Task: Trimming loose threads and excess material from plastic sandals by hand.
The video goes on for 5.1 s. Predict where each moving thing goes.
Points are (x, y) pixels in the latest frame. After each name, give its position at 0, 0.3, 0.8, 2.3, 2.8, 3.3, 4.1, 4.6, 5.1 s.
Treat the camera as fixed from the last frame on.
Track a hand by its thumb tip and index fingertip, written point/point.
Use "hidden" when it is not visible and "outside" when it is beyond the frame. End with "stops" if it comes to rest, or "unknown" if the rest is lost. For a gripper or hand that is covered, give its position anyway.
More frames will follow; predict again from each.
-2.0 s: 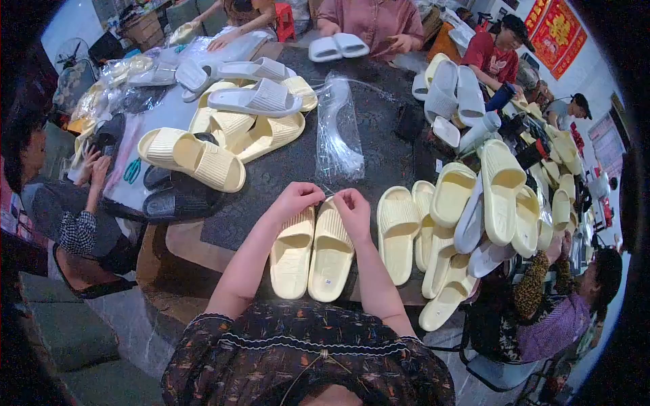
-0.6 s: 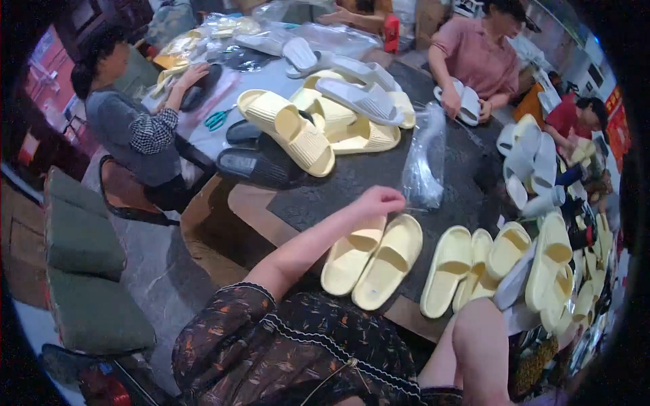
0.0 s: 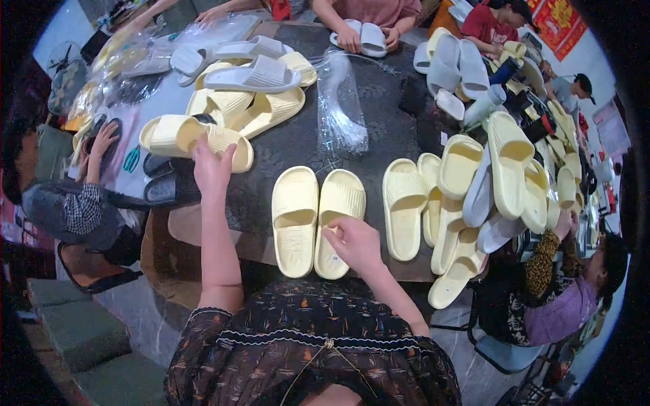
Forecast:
pale yellow slide sandal: (221, 147) (253, 178) (288, 214) (274, 191) (272, 196) (251, 187) (307, 230) stops
pale yellow slide sandal: (169, 136) (226, 129) (341, 184) (324, 210) (330, 192) (374, 201) (349, 220) stops
left hand: (233, 147)/(202, 136) (248, 157)/(237, 154) (303, 214)/(290, 208) (301, 179)/(305, 170) (299, 195)/(290, 169) (238, 176)/(239, 152) (309, 206)/(329, 195) (313, 213)/(332, 200) (323, 212)/(316, 177)
right hand: (326, 232)/(333, 227) (324, 229)/(332, 222) (350, 209)/(383, 179) (321, 223)/(345, 200) (326, 203)/(357, 181) (406, 208)/(422, 182) (331, 164)/(328, 160) (337, 167)/(338, 165) (477, 335)/(472, 327)

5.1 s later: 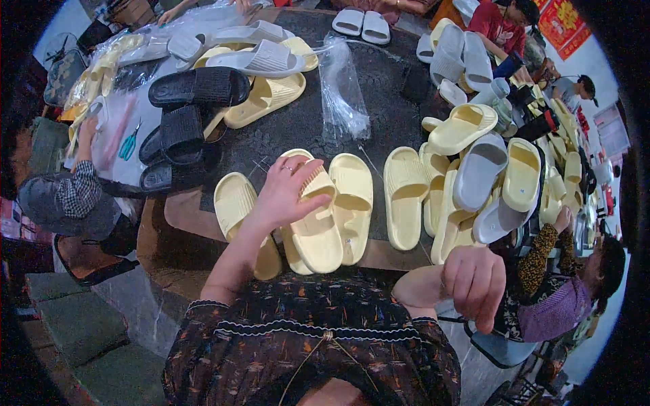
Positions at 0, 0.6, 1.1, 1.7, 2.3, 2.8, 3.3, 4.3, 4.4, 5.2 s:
pale yellow slide sandal: (312, 213) (316, 217) (318, 215) (320, 223) (319, 224) (329, 226) stops
pale yellow slide sandal: (350, 208) (350, 208) (350, 208) (350, 208) (350, 208) (350, 208) (350, 208) (350, 208) (350, 208) (361, 200)
left hand: (324, 198)/(318, 162) (326, 201)/(323, 164) (317, 180)/(315, 154) (314, 177)/(319, 175) (310, 187)/(316, 179) (281, 160)/(287, 153) (273, 175)/(271, 175) (284, 166)/(283, 173) (284, 166)/(283, 173) (354, 142)/(355, 150)
right hand: (481, 330)/(477, 321) (384, 177)/(383, 175) (335, 229)/(339, 234) (321, 213)/(316, 201) (319, 215)/(315, 202) (346, 231)/(342, 225) (420, 239)/(421, 238) (464, 239)/(456, 234) (466, 242)/(458, 236) (366, 201)/(364, 205)

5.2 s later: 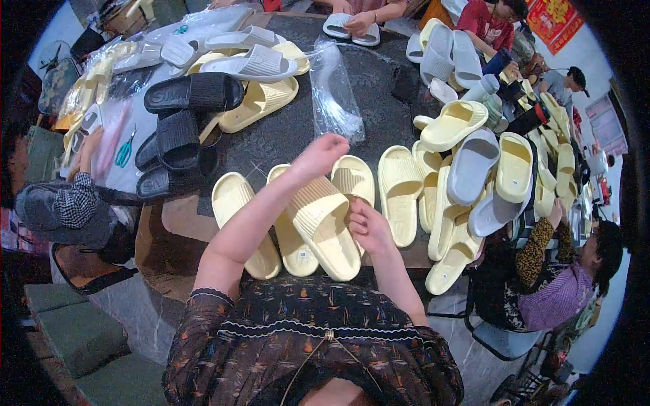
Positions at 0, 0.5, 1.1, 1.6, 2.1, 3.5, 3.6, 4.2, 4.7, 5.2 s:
left hand: (345, 142)/(346, 150) (354, 170)/(353, 178) (344, 159)/(347, 168) (336, 143)/(341, 149) (335, 144)/(339, 139) (337, 153)/(338, 150) (337, 153)/(339, 151) (338, 156)/(338, 156) stops
right hand: (359, 200)/(358, 204) (349, 192)/(345, 195) (354, 209)/(360, 196) (341, 157)/(343, 150) (349, 154)/(347, 150) (343, 159)/(342, 155) stops

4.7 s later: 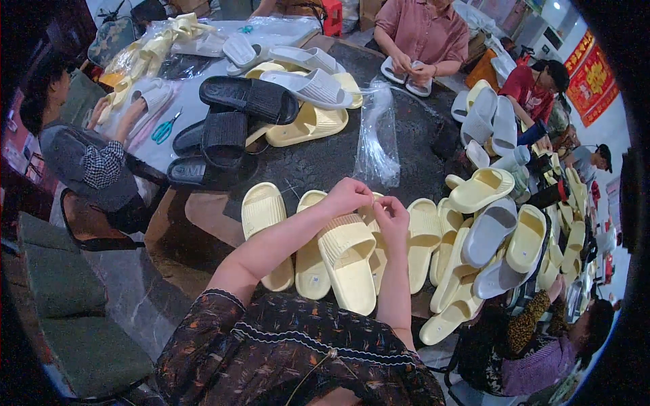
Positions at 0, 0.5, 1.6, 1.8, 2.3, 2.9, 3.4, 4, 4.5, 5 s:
pale yellow slide sandal: (267, 231) (267, 231) (267, 231) (267, 231) (267, 231) (267, 231) (267, 231) (267, 231) (265, 248) (265, 245)
left hand: (371, 201)/(370, 201) (372, 197)/(372, 198) (367, 201)/(366, 201) (363, 200)/(362, 200) (367, 199)/(366, 199) (364, 204)/(364, 205) (368, 200)/(366, 202) (338, 186)/(338, 178) (279, 241)/(256, 211) (299, 236)/(294, 215)
right hand: (375, 205)/(377, 203) (378, 203)/(379, 200) (372, 205)/(373, 204) (370, 205)/(371, 205) (374, 204)/(374, 203) (370, 205)/(371, 206) (375, 204)/(377, 201) (382, 202)/(382, 199) (384, 218)/(390, 220) (348, 255)/(367, 235)

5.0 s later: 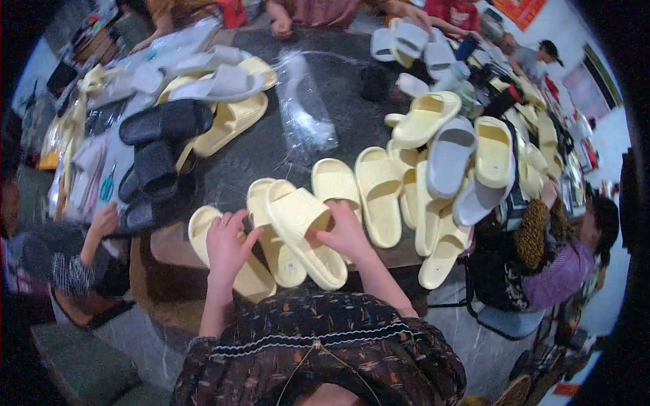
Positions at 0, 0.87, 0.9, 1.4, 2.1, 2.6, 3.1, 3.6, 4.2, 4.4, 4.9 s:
pale yellow slide sandal: (232, 254) (234, 253) (233, 255) (236, 242) (249, 240) (254, 245) stops
pale yellow slide sandal: (270, 233) (270, 233) (270, 233) (289, 247) (294, 235) (293, 247) stops
pale yellow slide sandal: (306, 233) (346, 221) (346, 219) (344, 219) (353, 206) stops
pale yellow slide sandal: (336, 198) (383, 188) (383, 186) (381, 194) (395, 190) (392, 201) stops
black slide sandal: (167, 122) (167, 122) (167, 122) (167, 122) (167, 122) (167, 122) (168, 125) (189, 134) (183, 137) (178, 128) (233, 164)
black slide sandal: (155, 170) (155, 170) (155, 170) (155, 170) (155, 170) (155, 170) (174, 180) (197, 190) (212, 185) (223, 168) (268, 166)
left hand: (259, 233)/(246, 215) (260, 237)/(246, 217) (260, 237)/(246, 216) (282, 238)/(279, 222) (304, 226)/(290, 198) (233, 184)/(221, 168) (178, 141)/(147, 129) (198, 150)/(194, 136) (194, 140)/(188, 140) (179, 137)/(178, 145) (219, 198)/(224, 182)
right hand: (314, 232)/(327, 205) (364, 215)/(376, 197) (369, 213)/(380, 196) (372, 220)/(378, 208) (371, 217)/(388, 207) (333, 223)/(339, 221) (320, 235)/(327, 231) (319, 234)/(324, 229) (317, 235)/(323, 230) (312, 231)/(319, 225) (279, 231)/(297, 169)

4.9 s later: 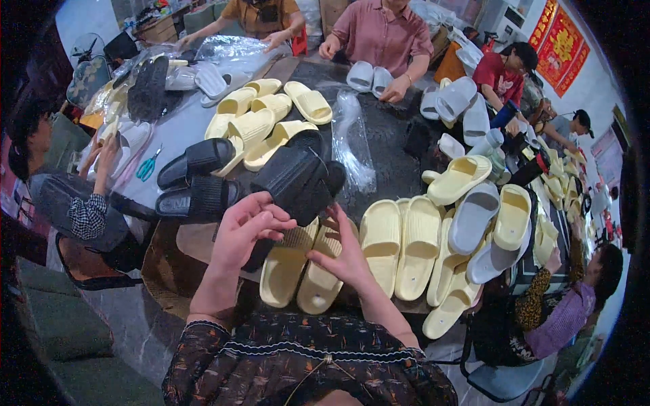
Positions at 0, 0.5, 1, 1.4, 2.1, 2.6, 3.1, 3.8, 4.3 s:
black slide sandal: (284, 183) (268, 213) (264, 210) (273, 229) (277, 233) stops
black slide sandal: (313, 193) (310, 201) (299, 217) (327, 250) stops
left hand: (265, 210)/(272, 197) (229, 240)/(259, 194) (195, 273)/(228, 216) (273, 246)/(276, 211) (310, 222)/(308, 206) (301, 204)/(297, 205) stops
right hand: (307, 254)/(337, 203) (308, 239)/(329, 205) (303, 253)/(307, 234) (337, 248)/(359, 222) (355, 247)/(369, 217) (392, 156)/(415, 148) (417, 175)/(430, 171) (402, 173)/(420, 169) (399, 171)/(421, 168)

